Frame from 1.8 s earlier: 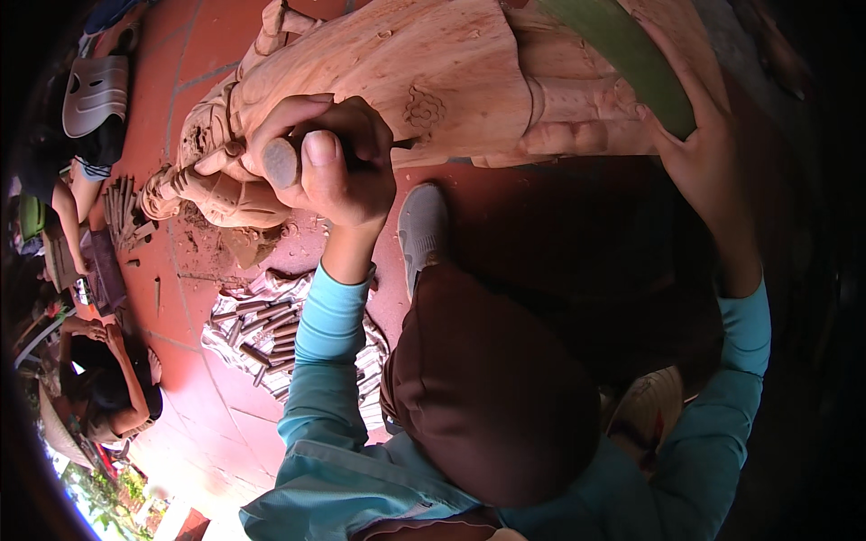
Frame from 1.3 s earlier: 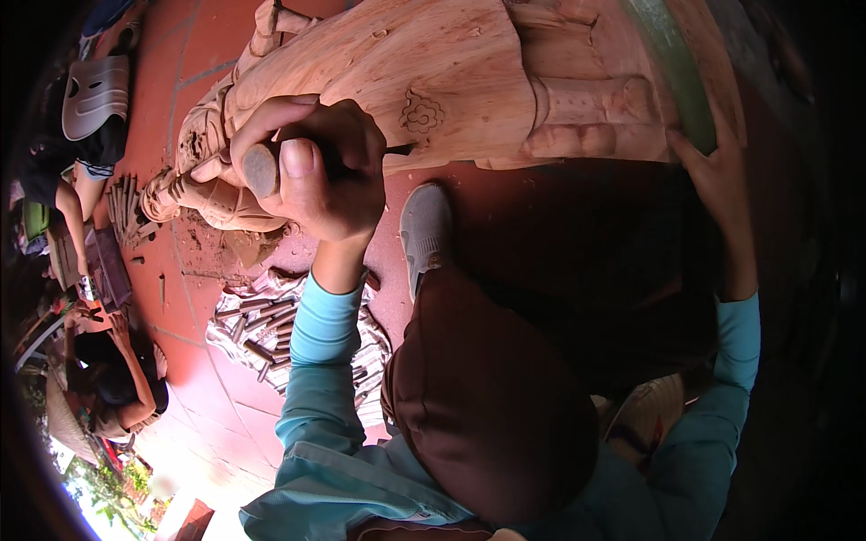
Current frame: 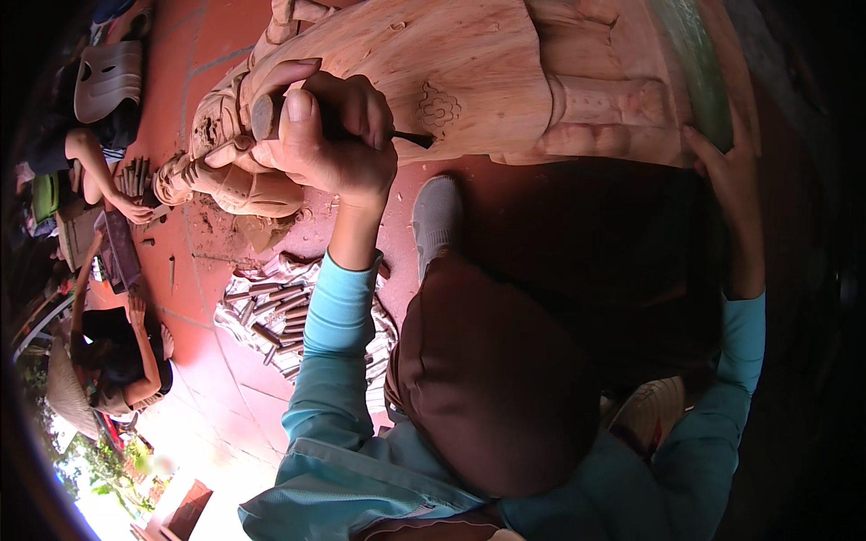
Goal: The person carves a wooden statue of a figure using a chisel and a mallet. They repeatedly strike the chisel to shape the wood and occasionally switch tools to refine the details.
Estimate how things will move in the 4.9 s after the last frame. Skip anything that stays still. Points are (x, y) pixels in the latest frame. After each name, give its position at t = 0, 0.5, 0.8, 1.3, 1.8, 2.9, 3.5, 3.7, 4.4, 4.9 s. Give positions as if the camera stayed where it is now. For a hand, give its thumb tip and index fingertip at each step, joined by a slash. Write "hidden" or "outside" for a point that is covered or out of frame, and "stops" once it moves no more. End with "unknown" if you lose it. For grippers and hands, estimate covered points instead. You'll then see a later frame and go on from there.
wooden-handled chisel: (345, 126) (318, 160) (371, 182) (417, 222) (388, 231) (332, 182) (353, 197) (350, 197) (343, 194) (353, 210)
left hand: (271, 105)/(310, 61) (253, 155)/(282, 112) (398, 176)/(393, 165) (463, 209)/(460, 195) (427, 194)/(428, 185) (251, 183)/(287, 176) (293, 195)/(310, 210) (292, 200)/(311, 212) (273, 205)/(309, 211) (283, 210)/(319, 221)

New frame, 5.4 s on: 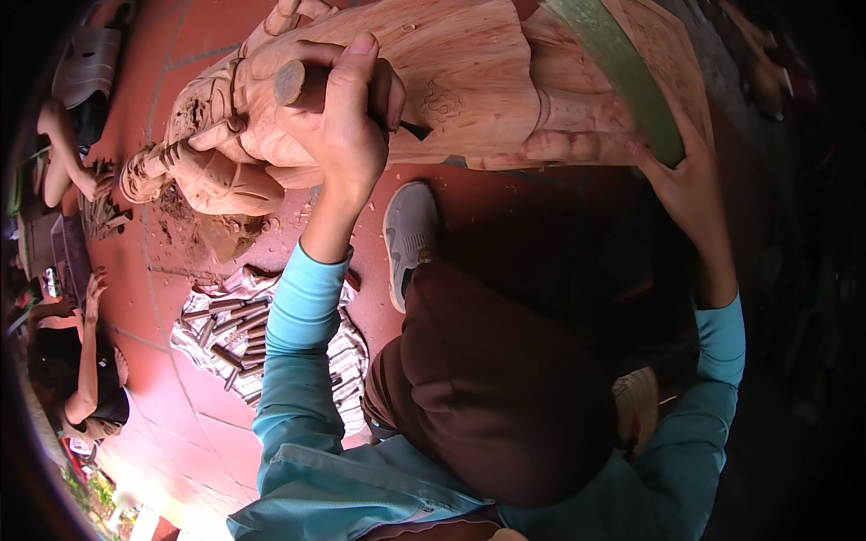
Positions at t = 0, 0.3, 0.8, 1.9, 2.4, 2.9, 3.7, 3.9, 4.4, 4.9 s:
wooden-handled chisel: (355, 105) (371, 89) (388, 102) (403, 127) (343, 148) (356, 117) (419, 230) (447, 224) (311, 90) (312, 72)
long green mallet: (636, 81) (584, 48) (496, 40) (497, 63) (553, 50) (666, 101) (682, 121) (680, 120) (609, 28) (168, 6)
left hand: (357, 41)/(347, 73) (394, 26)/(388, 54) (378, 30)/(390, 61) (374, 64)/(373, 65) (327, 91)/(322, 119) (353, 59)/(337, 90) (465, 206)/(460, 198) (466, 207)/(444, 206) (230, 54)/(266, 85) (275, 20)/(281, 52)
right hand: (640, 139)/(648, 69) (636, 82)/outside (635, 91)/outside (641, 84)/outside (639, 110)/(598, 3) (674, 152)/(684, 90) (664, 133)/(671, 111) (664, 134)/(669, 115) (626, 90)/outside outside

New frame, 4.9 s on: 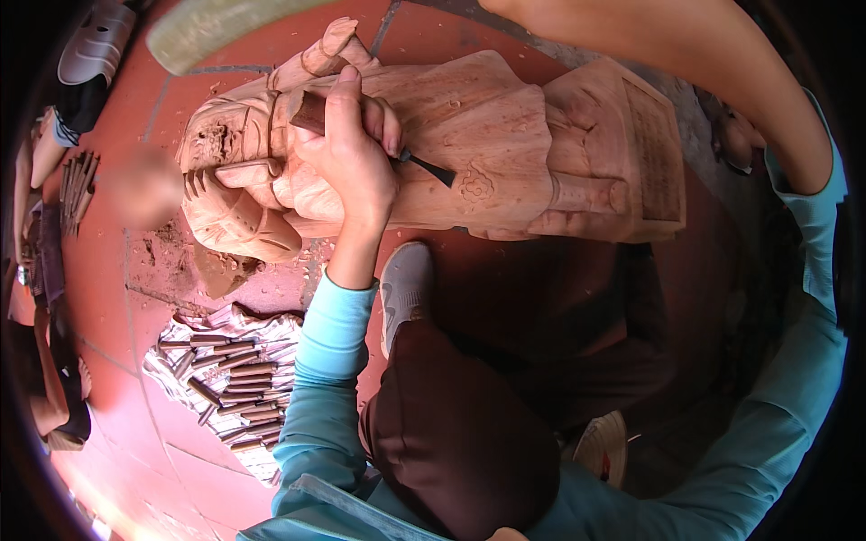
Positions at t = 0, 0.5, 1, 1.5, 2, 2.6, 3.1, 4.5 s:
wooden-handled chisel: (376, 139) (381, 139) (401, 195) (442, 272) (446, 86) (536, 113) (542, 128) (483, 97)
long green mallet: (257, 14) (298, 20) (431, 34) (555, 136) (649, 109) (661, 181) (674, 173) (684, 157)
left hand: (348, 72)/(346, 109) (362, 71)/(360, 93) (352, 107)/(365, 148) (491, 263)/(482, 248) outside (604, 77)/(605, 87) (620, 114)/(601, 120) (530, 32)/(533, 48)
right hand: (552, 29)/outside (541, 20)/outside (576, 121)/(492, 35) (630, 193)/(602, 109) (649, 177)/(661, 101) (636, 221)/(651, 185) (642, 206)/(656, 177) (623, 89)/(600, 31)

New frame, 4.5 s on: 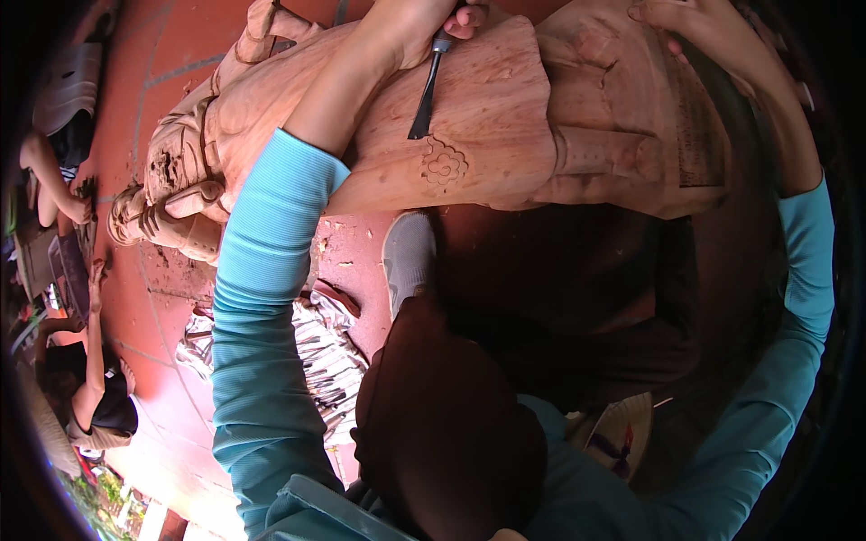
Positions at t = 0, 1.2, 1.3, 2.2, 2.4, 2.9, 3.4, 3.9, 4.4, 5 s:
wooden-handled chisel: (442, 43) (379, 53) (380, 54) (324, 64) (377, 50) (399, 46) (394, 49) (401, 51) (386, 58) (356, 63)
long green mallet: (737, 119) hidden hidden hidden hidden (736, 56) (749, 55) hidden hidden hidden
right hand: (640, 12)/outside outside outside outside outside outside outside outside outside outside

